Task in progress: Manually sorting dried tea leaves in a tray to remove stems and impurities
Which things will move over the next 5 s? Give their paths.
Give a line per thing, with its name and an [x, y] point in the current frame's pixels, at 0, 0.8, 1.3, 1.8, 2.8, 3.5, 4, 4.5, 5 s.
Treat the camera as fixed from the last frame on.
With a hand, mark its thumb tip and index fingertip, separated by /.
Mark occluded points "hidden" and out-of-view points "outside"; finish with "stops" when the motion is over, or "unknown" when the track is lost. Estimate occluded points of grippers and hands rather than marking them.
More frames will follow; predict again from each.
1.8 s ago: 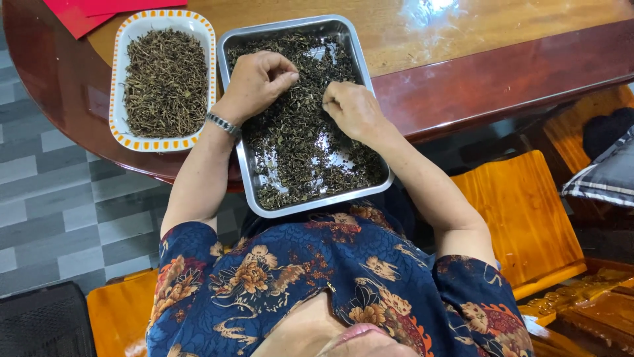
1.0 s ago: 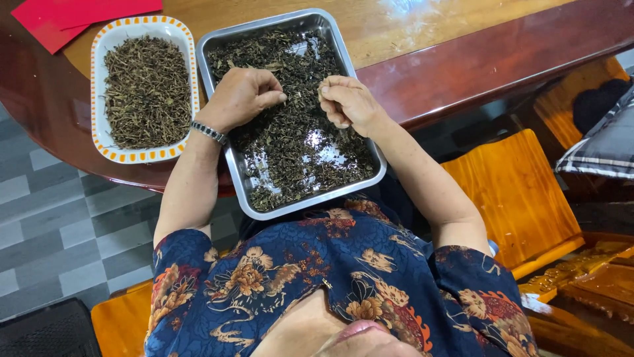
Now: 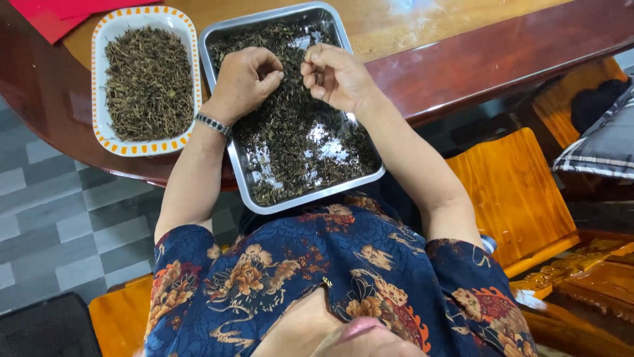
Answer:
small bunch of dried tea stems: [320, 76] [323, 81] hidden hidden hidden hidden hidden [308, 57] hidden
left hand: [280, 74]/[279, 73] [282, 69]/[280, 70] [274, 64]/[279, 61] [274, 64]/[280, 60] [274, 64]/[276, 54] [282, 68]/[282, 65] [277, 63]/[282, 50] [272, 33]/[281, 20] [289, 50]/[291, 40]
right hand: [308, 63]/[312, 61] [310, 68]/[313, 65] [302, 110]/[308, 113] [302, 125]/[307, 120] [306, 98]/[309, 102] [311, 92]/[318, 99] [315, 96]/[316, 97] [292, 37]/[289, 42] [293, 48]/[299, 56]

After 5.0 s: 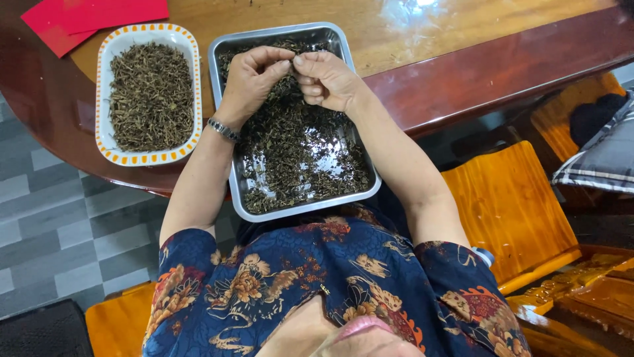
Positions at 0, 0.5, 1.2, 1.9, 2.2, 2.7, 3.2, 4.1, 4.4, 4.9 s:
left hand: [290, 65]/[292, 55] [280, 53]/[278, 56] [259, 77]/[262, 75] [272, 86]/[271, 85] [276, 81]/[273, 82] [293, 108]/[288, 88] [280, 96]/[278, 93] [305, 136]/[304, 94] [299, 132]/[298, 89] [293, 141]/[289, 96]
right hand: [293, 63]/[299, 71] [296, 57]/[302, 70] [285, 89]/[289, 90] [291, 137]/[294, 139] [288, 100]/[286, 107] [297, 52]/[304, 62] [303, 71]/[298, 62] [314, 60]/[308, 52] [298, 74]/[296, 60] [300, 134]/[305, 91]

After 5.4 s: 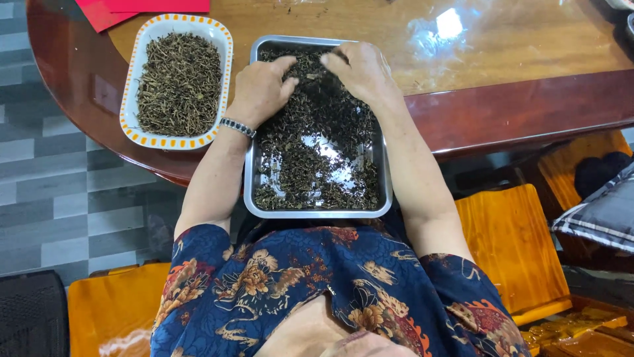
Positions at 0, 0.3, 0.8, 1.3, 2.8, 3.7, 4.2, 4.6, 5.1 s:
left hand: [297, 79]/[294, 58] [288, 65]/[285, 70] [293, 72]/[292, 74] [308, 89]/[306, 83] [295, 77]/[295, 73] [292, 67]/[291, 73] [304, 89]/[303, 88] [309, 102]/[310, 98] [310, 99]/[307, 98]
right hand: [324, 59]/[339, 76] [327, 93]/[323, 88] [303, 111]/[306, 110] [329, 75]/[331, 84] [316, 67]/[319, 74] [328, 63]/[336, 62] [310, 122]/[326, 114] [327, 81]/[335, 89] [329, 77]/[336, 88]

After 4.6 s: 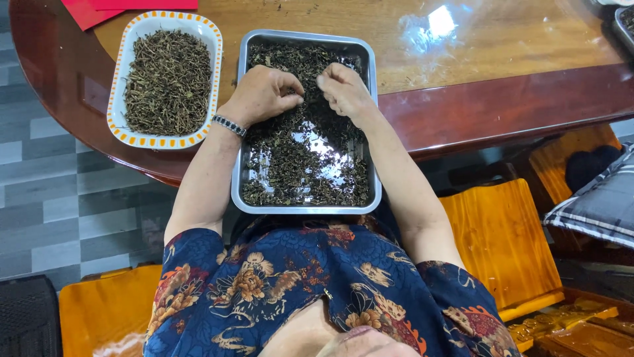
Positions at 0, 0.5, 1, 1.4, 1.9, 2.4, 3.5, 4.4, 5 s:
left hand: [300, 99]/[302, 95] [302, 96]/[299, 96] [303, 78]/[297, 81] [312, 93]/[314, 84] [282, 41]/[278, 56] [279, 42]/[272, 50] [306, 94]/[306, 94] [313, 99]/[313, 101] [300, 69]/[299, 73]
right hand: [318, 78]/[327, 85] [320, 74]/[327, 85] [322, 78]/[319, 90] [311, 89]/[317, 98] [285, 124]/[288, 117] [307, 80]/[313, 90] [321, 73]/[325, 72] [336, 73]/[334, 65] [329, 66]/[323, 72]

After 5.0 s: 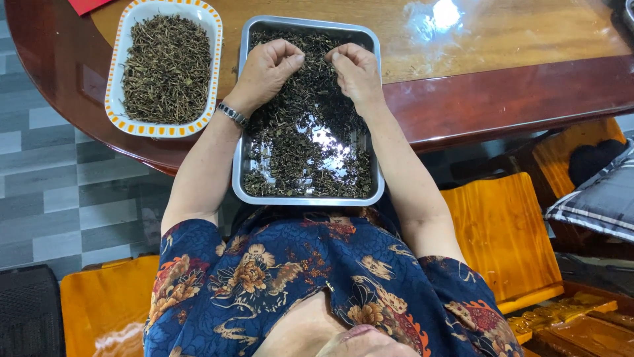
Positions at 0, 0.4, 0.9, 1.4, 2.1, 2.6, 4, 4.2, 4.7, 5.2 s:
left hand: [303, 58]/[303, 62] [292, 55]/[291, 60] [290, 57]/[291, 60] [304, 76]/[305, 77] [305, 87]/[307, 92] [282, 45]/[282, 47] [278, 34]/[273, 40] [281, 34]/[278, 40] [273, 28]/[274, 38] [267, 24]/[281, 35]
right hand: [333, 55]/[327, 61] [332, 67]/[334, 76] [318, 75]/[318, 75] [321, 74]/[320, 74] [344, 57]/[337, 48] [297, 64]/[298, 63] [276, 114]/[270, 117] [282, 126]/[271, 116] [290, 83]/[292, 83] [285, 116]/[285, 122]

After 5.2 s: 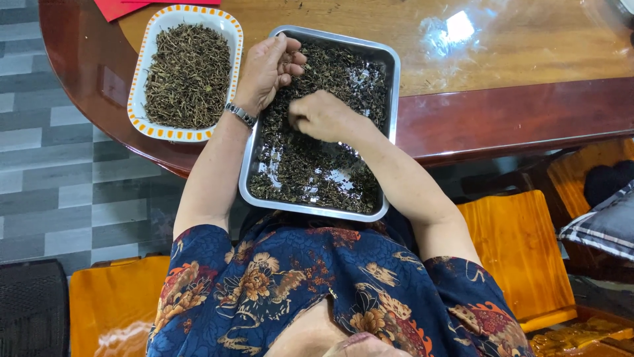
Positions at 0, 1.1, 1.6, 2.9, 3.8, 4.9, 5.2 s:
left hand: [286, 36]/[298, 47] [294, 42]/[301, 52] [296, 42]/[303, 53] [308, 106]/[309, 104] [311, 113]/[305, 94] [314, 68]/[313, 73] [308, 97]/[311, 87]
right hand: [298, 125]/[298, 131] [306, 110]/[307, 112] [302, 136]/[309, 131] [351, 77]/[354, 71] [351, 84]/[348, 79] [349, 70]/[342, 73] [346, 70]/[340, 76]

